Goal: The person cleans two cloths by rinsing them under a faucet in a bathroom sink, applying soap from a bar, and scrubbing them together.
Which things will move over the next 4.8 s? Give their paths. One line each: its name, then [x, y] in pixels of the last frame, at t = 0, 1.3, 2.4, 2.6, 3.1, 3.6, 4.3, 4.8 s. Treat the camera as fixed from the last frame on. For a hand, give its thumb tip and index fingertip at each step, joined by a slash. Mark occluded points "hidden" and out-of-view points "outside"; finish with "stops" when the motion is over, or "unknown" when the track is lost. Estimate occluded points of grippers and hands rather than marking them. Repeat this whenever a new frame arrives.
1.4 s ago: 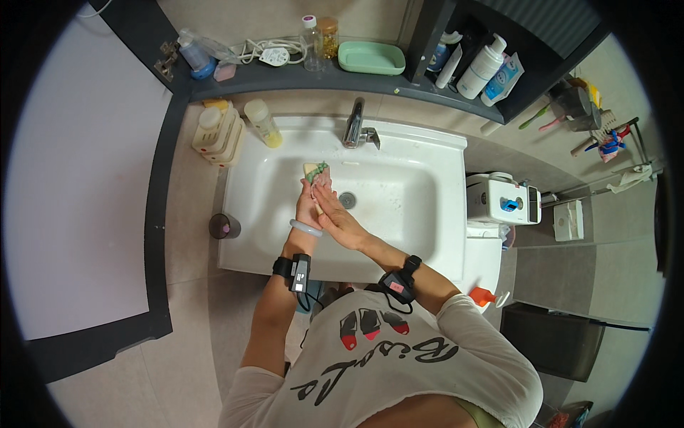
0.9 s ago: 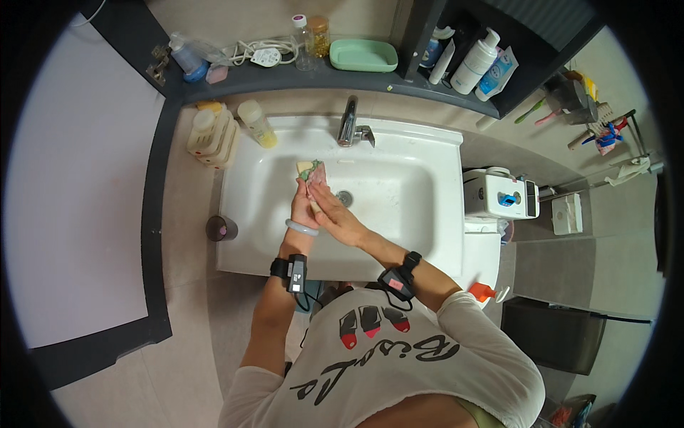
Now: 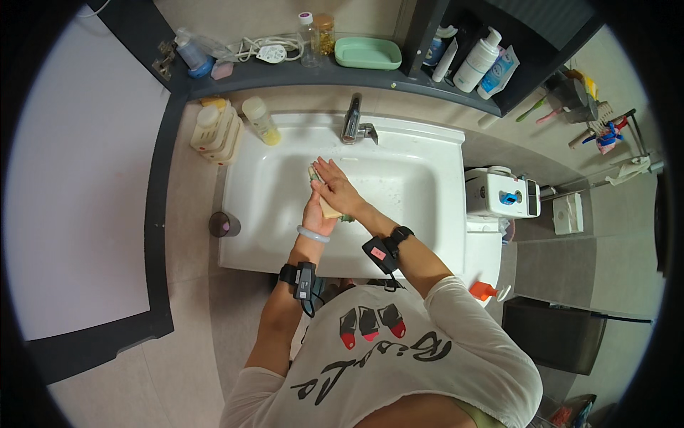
pale yellow soap bar: [326, 203] [326, 190] [340, 203] [334, 197] [329, 187] [321, 187] [320, 202] [336, 195]
bunch of green patterned and pink cloths: [318, 177] [345, 185] [340, 186] [340, 173] [350, 184] [347, 184] [320, 172] [332, 169]
left hand: [313, 182]/[330, 174] [315, 183]/[330, 175] [323, 183]/[342, 176] [322, 182]/[341, 176] [315, 178]/[335, 169] [298, 175]/[323, 165] [309, 177]/[324, 166] [331, 183]/[342, 176]
right hand: [316, 184]/[316, 165] [349, 169]/[349, 166] [331, 171]/[341, 175] [326, 185]/[334, 188] [373, 170]/[354, 180] [352, 194]/[353, 184] [329, 199]/[315, 184] [337, 174]/[332, 163]

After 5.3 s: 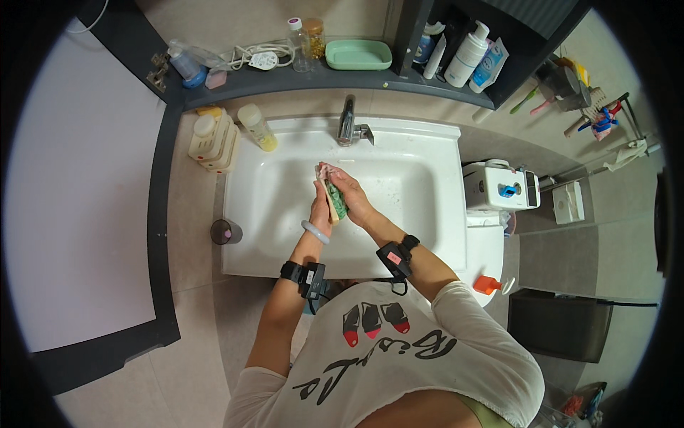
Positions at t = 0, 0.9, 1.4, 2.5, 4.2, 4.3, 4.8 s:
pale yellow soap bar: [328, 198] [337, 196] [334, 190] [458, 209] [461, 214] stops
bunch of green patterned and pink cloths: [335, 195] [345, 176] [348, 185] [363, 190] [343, 193] [337, 199] [342, 195]
left hand: [318, 181]/[333, 178] [330, 186]/[342, 184] [330, 182]/[342, 174] [355, 190]/[353, 178] [348, 190]/[351, 182] [339, 188]/[344, 182] [336, 188]/[344, 183]
right hand: [336, 175]/[326, 167] [340, 167]/[340, 158] [350, 177]/[354, 165] [450, 220]/[464, 210] [352, 192]/[348, 182] [346, 201]/[341, 189] [347, 202]/[341, 184]

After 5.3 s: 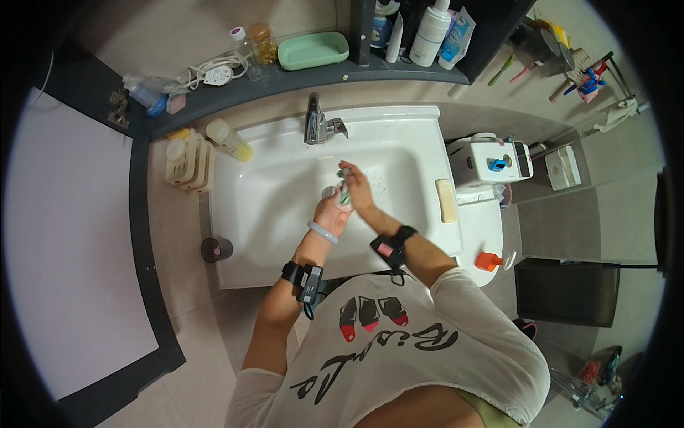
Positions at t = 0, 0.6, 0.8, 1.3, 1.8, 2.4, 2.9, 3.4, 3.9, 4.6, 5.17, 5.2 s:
bunch of green patterned and pink cloths: [343, 193] [340, 189] [323, 199] [321, 191] [338, 190] [326, 183] [335, 189] [328, 190] [329, 203] stops
left hand: [332, 187]/[341, 182] [314, 182]/[328, 177] [316, 183]/[327, 180] [316, 184]/[320, 170] [335, 187]/[341, 178] [324, 184]/[332, 172] [318, 194]/[327, 185] [304, 200]/[311, 191] [330, 193]/[335, 185] [328, 195]/[332, 191] stops
right hand: [344, 178]/[337, 168] [345, 180]/[342, 169] [327, 202]/[322, 189] [327, 192]/[322, 174] [341, 181]/[338, 166] [332, 195]/[330, 174] [358, 163]/[354, 160] [341, 185]/[337, 177] [326, 196]/[332, 188] [333, 190]/[340, 191] [326, 193]/[335, 194] [324, 192]/[333, 194]

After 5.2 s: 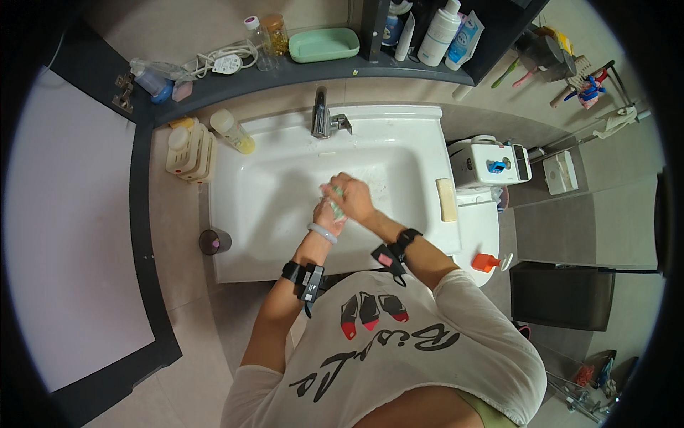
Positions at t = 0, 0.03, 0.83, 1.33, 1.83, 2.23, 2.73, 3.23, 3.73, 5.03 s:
bunch of green patterned and pink cloths: [336, 200] [332, 198] [325, 205] [323, 194] [323, 187] [319, 194] [332, 185] [332, 185] [327, 187] [326, 173]
left hand: [329, 190]/[338, 189] [325, 190]/[334, 189] [320, 189]/[329, 188] [305, 185]/[326, 182] [319, 185]/[327, 179] [321, 187]/[329, 180] [315, 179]/[324, 179] [320, 177]/[333, 173] [344, 203]/[338, 195] [346, 193]/[339, 178]
right hand: [326, 188]/[334, 189] [324, 187]/[332, 189] [318, 186]/[325, 192] [323, 195]/[323, 187] [316, 196]/[325, 196] [316, 193]/[325, 195] [329, 198]/[339, 162] [330, 199]/[326, 172] [328, 197]/[316, 187] [320, 157]/[318, 165]

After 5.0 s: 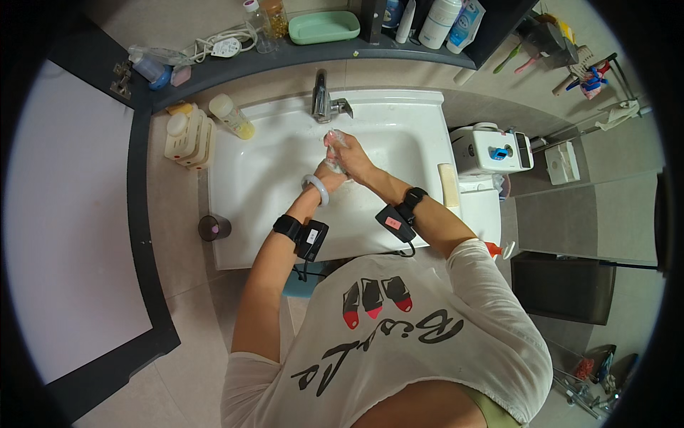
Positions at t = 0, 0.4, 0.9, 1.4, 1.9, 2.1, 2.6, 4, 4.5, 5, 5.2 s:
bunch of green patterned and pink cloths: [335, 155] [328, 159] [331, 163] [336, 175] [337, 169] [335, 167] [336, 168] [335, 175] [337, 169] [333, 164] [338, 160]
left hand: [354, 175]/[346, 161] [340, 182]/[334, 176] [345, 182]/[341, 166] [345, 188]/[342, 181] [335, 174]/[332, 175] [329, 171]/[327, 171] [327, 169]/[331, 162] [337, 180]/[338, 183] [330, 171]/[324, 165] [329, 159]/[327, 149] [328, 154]/[328, 152]
right hand: [329, 138]/[327, 146] [343, 170]/[322, 149] [341, 171]/[324, 152] [346, 177]/[343, 165] [347, 172]/[347, 166] [345, 170]/[343, 165] [342, 174]/[343, 166] [351, 175]/[346, 167] [337, 163]/[342, 164] [339, 154]/[337, 166] [346, 156]/[339, 163]

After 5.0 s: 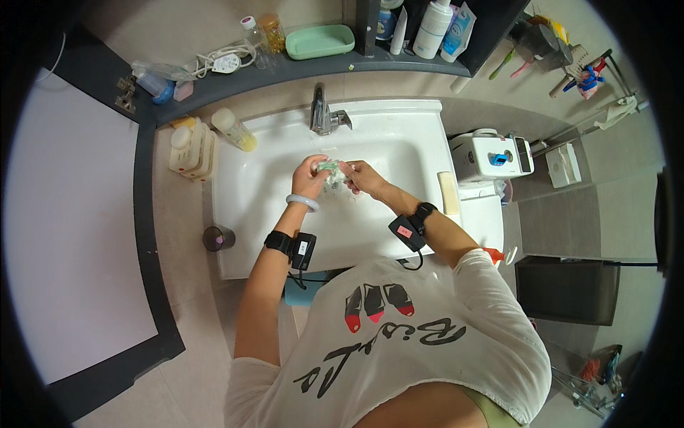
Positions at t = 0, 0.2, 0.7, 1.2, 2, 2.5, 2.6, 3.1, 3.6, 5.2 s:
bunch of green patterned and pink cloths: [333, 174] [339, 170] [334, 173] [333, 171] [328, 169] [340, 176] [342, 175] [337, 178] [339, 181] [325, 159]
left hand: [329, 169]/[328, 160] [329, 165]/[329, 162] [339, 171]/[336, 158] [326, 172]/[328, 161] [322, 172]/[324, 167] [329, 177]/[332, 174] [326, 175]/[334, 174] [317, 167]/[336, 170] [335, 185]/[336, 179] [322, 159]/[319, 148]
right hand: [339, 164]/[338, 176] [346, 166]/[340, 173] [341, 166]/[342, 162] [348, 166]/[345, 165] [355, 154]/[350, 151] [357, 153]/[350, 151] [357, 152]/[349, 151] [359, 159]/[349, 160] [354, 154]/[348, 155] [351, 128]/[357, 129]

